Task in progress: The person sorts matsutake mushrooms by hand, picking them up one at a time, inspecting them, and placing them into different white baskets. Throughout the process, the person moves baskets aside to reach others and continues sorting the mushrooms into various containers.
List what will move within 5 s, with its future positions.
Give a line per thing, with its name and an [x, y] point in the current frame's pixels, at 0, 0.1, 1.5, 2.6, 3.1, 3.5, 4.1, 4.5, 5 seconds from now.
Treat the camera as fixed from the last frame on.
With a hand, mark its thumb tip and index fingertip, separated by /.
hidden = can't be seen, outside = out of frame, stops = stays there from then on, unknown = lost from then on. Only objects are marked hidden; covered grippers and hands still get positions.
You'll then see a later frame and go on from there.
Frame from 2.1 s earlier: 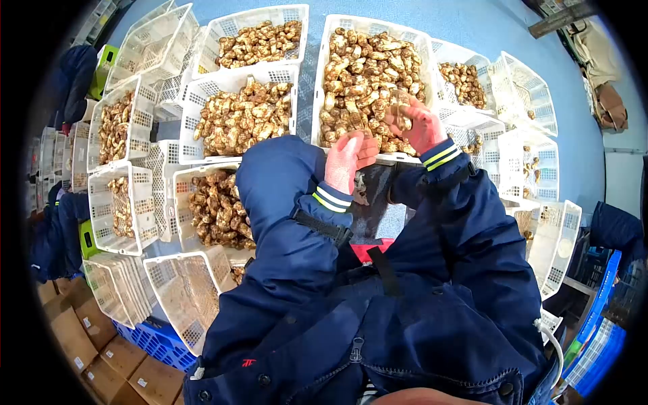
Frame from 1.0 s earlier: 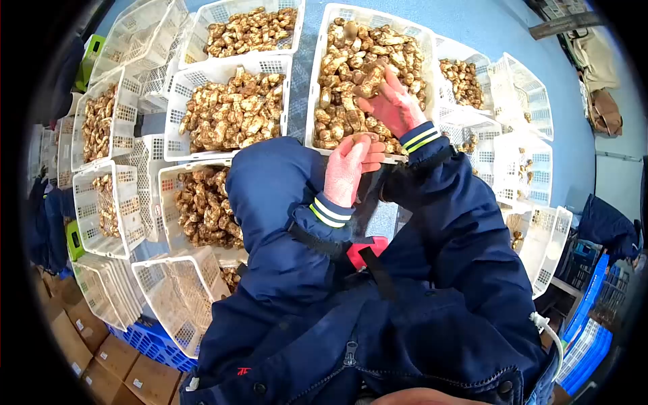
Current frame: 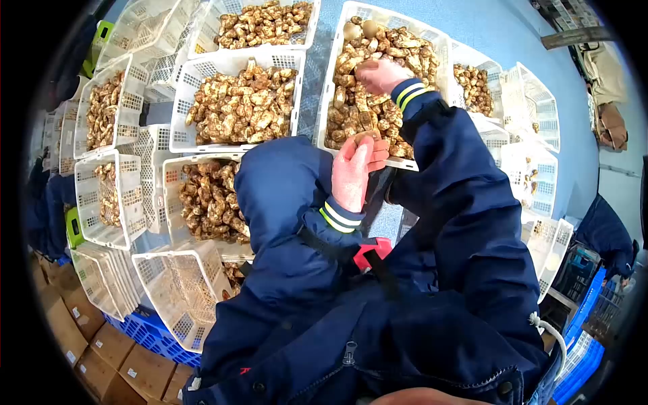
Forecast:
pale-stemmed matsutake mushroom: hidden hidden [422, 150] [427, 146] [516, 156] [541, 125] [547, 136] stops
slender pale matsutake mushroom: hidden hidden hidden hidden hidden hidden [397, 109] [403, 107] [412, 139]
left hand: [368, 136]/[376, 134] [365, 134]/[375, 132] [386, 146]/[396, 147] [398, 164]/[396, 144] [382, 154]/[386, 152] [385, 153]/[380, 151] [401, 160]/[401, 156] [387, 147]/[393, 150] [394, 157]/[402, 156]
right hand: [358, 70]/[359, 68] [359, 84]/[363, 81] [419, 139]/[402, 109] [423, 142]/[407, 109] [510, 142]/[511, 142] [532, 122]/[526, 119] [407, 111]/[401, 107] [416, 103]/[407, 86] [423, 149]/[418, 109]

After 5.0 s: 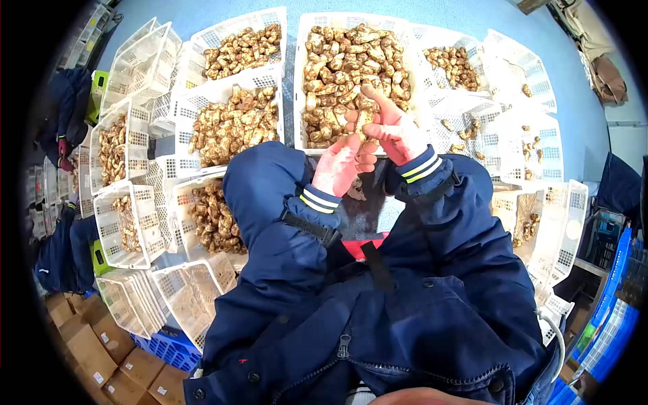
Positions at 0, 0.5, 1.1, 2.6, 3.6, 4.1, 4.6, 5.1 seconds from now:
thick brown matsutake mushroom: hidden hidden hidden [382, 90] [351, 122] [360, 123] [362, 113] [364, 82]
left hand: [350, 139]/[361, 138] [346, 136]/[365, 135] [344, 133]/[366, 134] [345, 136]/[359, 135] [343, 135]/[361, 134] [348, 134]/[369, 137] [337, 135]/[346, 130] [337, 135]/[348, 130]
right hand: [369, 124]/[365, 91] [368, 125]/[362, 90] [364, 127]/[361, 90] [392, 83]/[381, 74] [361, 127]/[351, 99] [367, 120]/[359, 96] [370, 117]/[360, 92] [364, 64]/[357, 61]

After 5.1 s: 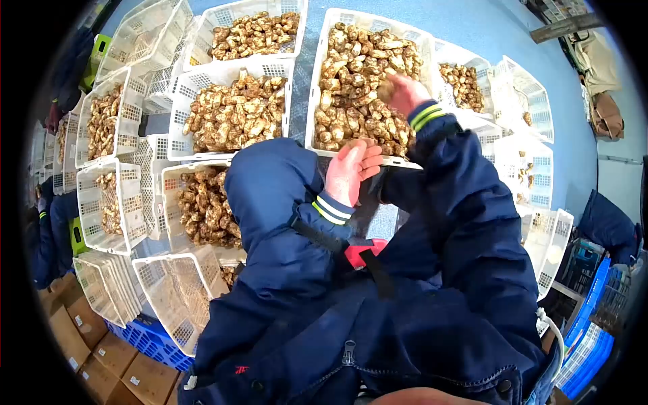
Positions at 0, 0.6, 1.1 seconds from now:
thick brown matsutake mushroom: [386, 90] [366, 75] hidden
left hand: [359, 142]/[369, 139] [355, 134]/[365, 132] [360, 144]/[359, 124]
right hand: [390, 72]/[381, 67] [364, 80]/[369, 70] [391, 137]/[372, 129]

